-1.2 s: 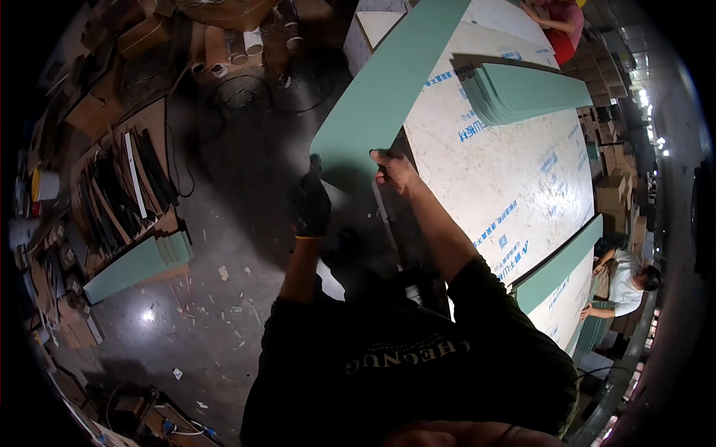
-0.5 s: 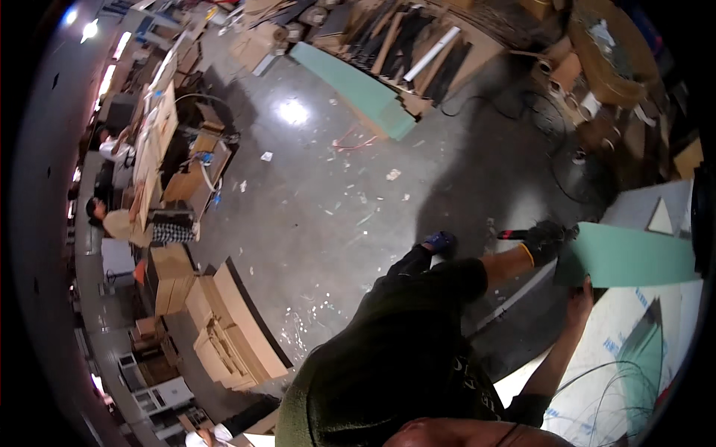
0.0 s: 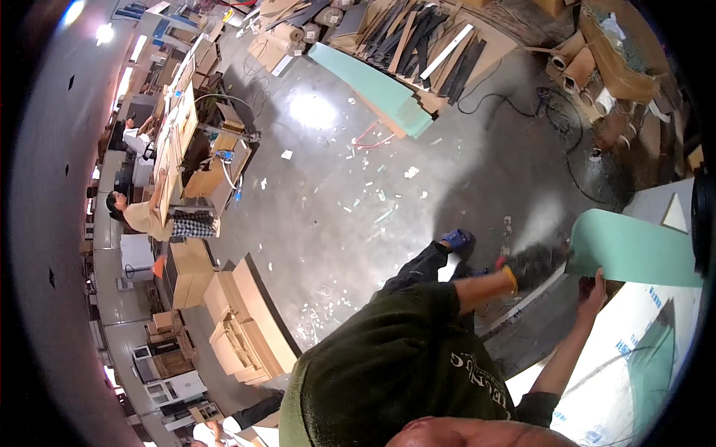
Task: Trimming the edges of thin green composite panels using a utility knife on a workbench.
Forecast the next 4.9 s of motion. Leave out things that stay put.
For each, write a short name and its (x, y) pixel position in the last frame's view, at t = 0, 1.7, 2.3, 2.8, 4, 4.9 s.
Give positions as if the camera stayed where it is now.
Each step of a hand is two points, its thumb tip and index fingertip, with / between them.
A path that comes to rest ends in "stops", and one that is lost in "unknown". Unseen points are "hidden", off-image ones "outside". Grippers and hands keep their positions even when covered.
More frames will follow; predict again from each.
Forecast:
long green panel with a rounded corner: (667, 255) (656, 271) (653, 282) (634, 288) (444, 437) (593, 325)
red and black utility knife: (503, 263) hidden (430, 266) hidden hidden (517, 235)
left hand: (550, 260)/(566, 250) (498, 257)/(508, 251) (481, 259)/(479, 267) (514, 254)/(517, 256) (645, 281)/(643, 286) (613, 257)/(618, 263)
right hand: (602, 269)/(597, 265) (579, 296)/(576, 294) (559, 290)/(557, 292) (515, 341)/(512, 324) (251, 446)/outside (568, 371)/(596, 344)

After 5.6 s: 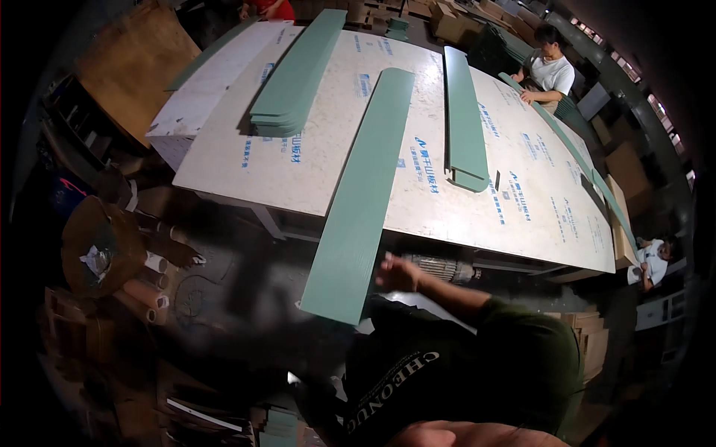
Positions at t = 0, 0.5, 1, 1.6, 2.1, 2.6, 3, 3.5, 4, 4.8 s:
long green panel with a rounded corner: (367, 179) (381, 179) (406, 172) (414, 186) (420, 196) (419, 189) (417, 180) (431, 184) (443, 197) (337, 206)
red and black utility knife: (309, 360) (319, 361) (373, 307) (378, 296) (381, 278) (378, 221) (376, 183) (385, 153) (406, 193) (262, 244)
left hand: (322, 381)/(320, 376) (335, 372)/(337, 369) (383, 320)/(368, 304) (378, 305)/(369, 290) (379, 284)/(372, 271) (380, 227)/(371, 213) (377, 189)/(370, 178) (397, 163)/(390, 164) (420, 205)/(412, 210) (280, 244)/(274, 244)
right hand: (386, 258)/(379, 263) (369, 293)/(366, 289) (404, 253)/(386, 256) (405, 260)/(390, 262) (411, 263)/(399, 263) (412, 267)/(399, 267) (413, 271)/(398, 273) (437, 302)/(427, 305) (502, 366)/(492, 364) (462, 233)/(475, 216)

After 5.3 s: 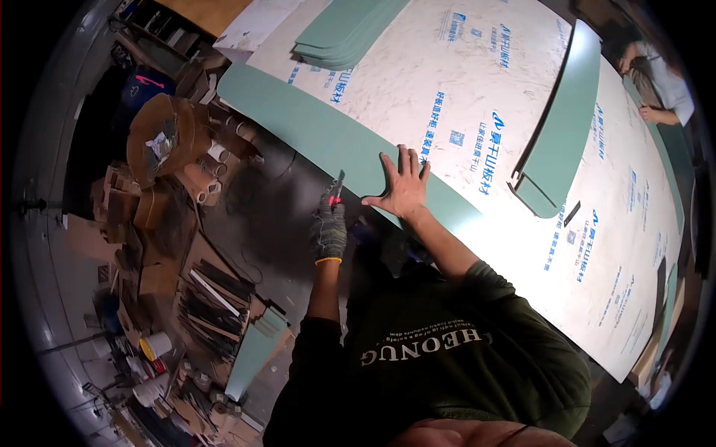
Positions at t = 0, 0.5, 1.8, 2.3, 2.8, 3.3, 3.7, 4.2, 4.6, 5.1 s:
long green panel with a rounded corner: (352, 149) (336, 141) (333, 135) (321, 135) (329, 134) (287, 101) (275, 98) (278, 101) (274, 99) (273, 98)
red and black utility knife: (335, 199) (319, 187) (251, 132) (229, 120) (217, 105) (223, 117) (217, 111) (219, 100) (223, 86) (236, 62)
left hand: (342, 207)/(326, 193) (322, 193)/(311, 185) (254, 137)/(248, 132) (230, 119)/(229, 118) (219, 106)/(219, 107) (222, 121)/(223, 116) (215, 113)/(216, 112) (215, 106)/(218, 98) (219, 90)/(226, 81) (233, 68)/(238, 63)
right hand: (368, 201)/(387, 154) (370, 197)/(388, 158) (394, 187)/(404, 161) (406, 190)/(413, 170) (410, 191)/(422, 175) (257, 75)/(264, 65) (253, 73)/(258, 66) stops

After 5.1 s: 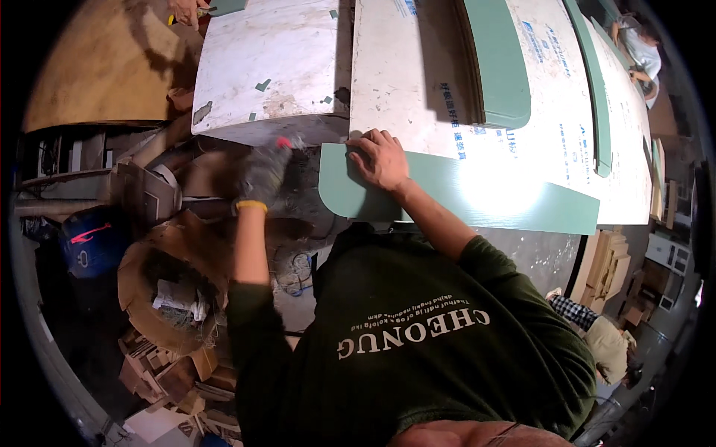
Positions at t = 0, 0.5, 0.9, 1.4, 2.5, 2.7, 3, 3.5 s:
long green panel with a rounded corner: (464, 192) (469, 203) (462, 200) (458, 195) (452, 200) (454, 199) (459, 197) (461, 204)
red and black utility knife: (283, 143) (307, 235) hidden hidden hidden (311, 273) (303, 259) hidden
left hand: (292, 157)/(284, 144) (310, 239)/(310, 236) (314, 182)/(318, 169) (319, 196)/(327, 178) (312, 220)/(321, 203) (348, 255)/(348, 245) (332, 238)/(322, 226) (315, 241)/(295, 229)
right hand: (357, 155)/(355, 144) (372, 179)/(369, 168) (356, 178)/(350, 169) (362, 175)/(353, 166) (353, 175)/(343, 165) (356, 172)/(347, 163) (417, 184)/(409, 160) (485, 189)/(489, 172)

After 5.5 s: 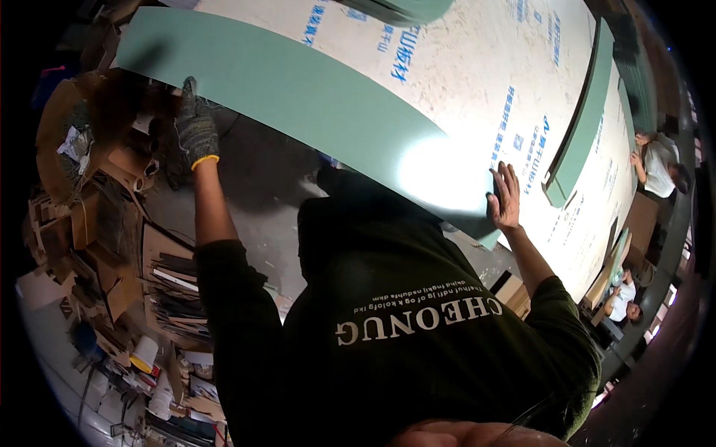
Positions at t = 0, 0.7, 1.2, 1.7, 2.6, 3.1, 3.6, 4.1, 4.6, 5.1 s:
long green panel with a rounded corner: (330, 112) (376, 132) (394, 145) (409, 154) (413, 171) (417, 174) (420, 177) (434, 167) (388, 144) (357, 113)
red and black utility knife: hidden hidden hidden hidden hidden hidden (435, 278) (404, 254) (358, 218) (319, 261)
left hand: (204, 101)/(194, 85) (303, 141)/(291, 120) (442, 219)/(434, 201) (420, 203)/(406, 190) (384, 184)/(374, 166) (408, 228)/(407, 221) (454, 262)/(456, 253) (452, 240)/(459, 222) (365, 185)/(372, 170) (297, 229)/(301, 216)
right hand: (490, 197)/(493, 174) (485, 194)/(489, 168) (485, 191)/(488, 167) (482, 187)/(485, 164) (477, 186)/(481, 158) unknown

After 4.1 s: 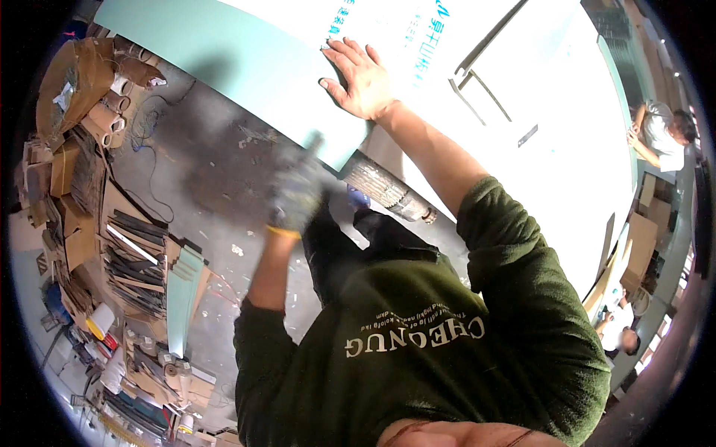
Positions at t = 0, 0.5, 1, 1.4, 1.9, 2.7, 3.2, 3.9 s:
long green panel with a rounded corner: (235, 50) (213, 49) (205, 35) (181, 22) (150, 16) (140, 7) (165, 21) (231, 46)
red and black utility knife: (252, 187) (193, 132) (170, 188) (156, 231) (107, 183) (90, 55) (83, 52) hidden
left hand: (304, 166)/(308, 137) (200, 96)/(207, 81) (156, 151)/(166, 143) (140, 197)/(150, 189) (94, 162)/(104, 158) (102, 26)/(108, 22) (100, 42)/(107, 30) (131, 54)/(136, 45)
right hand: (323, 82)/(326, 49) (341, 88)/(336, 58) (276, 116)/(284, 65) (151, 49)/(148, 25) (109, 33)/(104, 16) outside (169, 10)/outside (366, 92)/(406, 101)

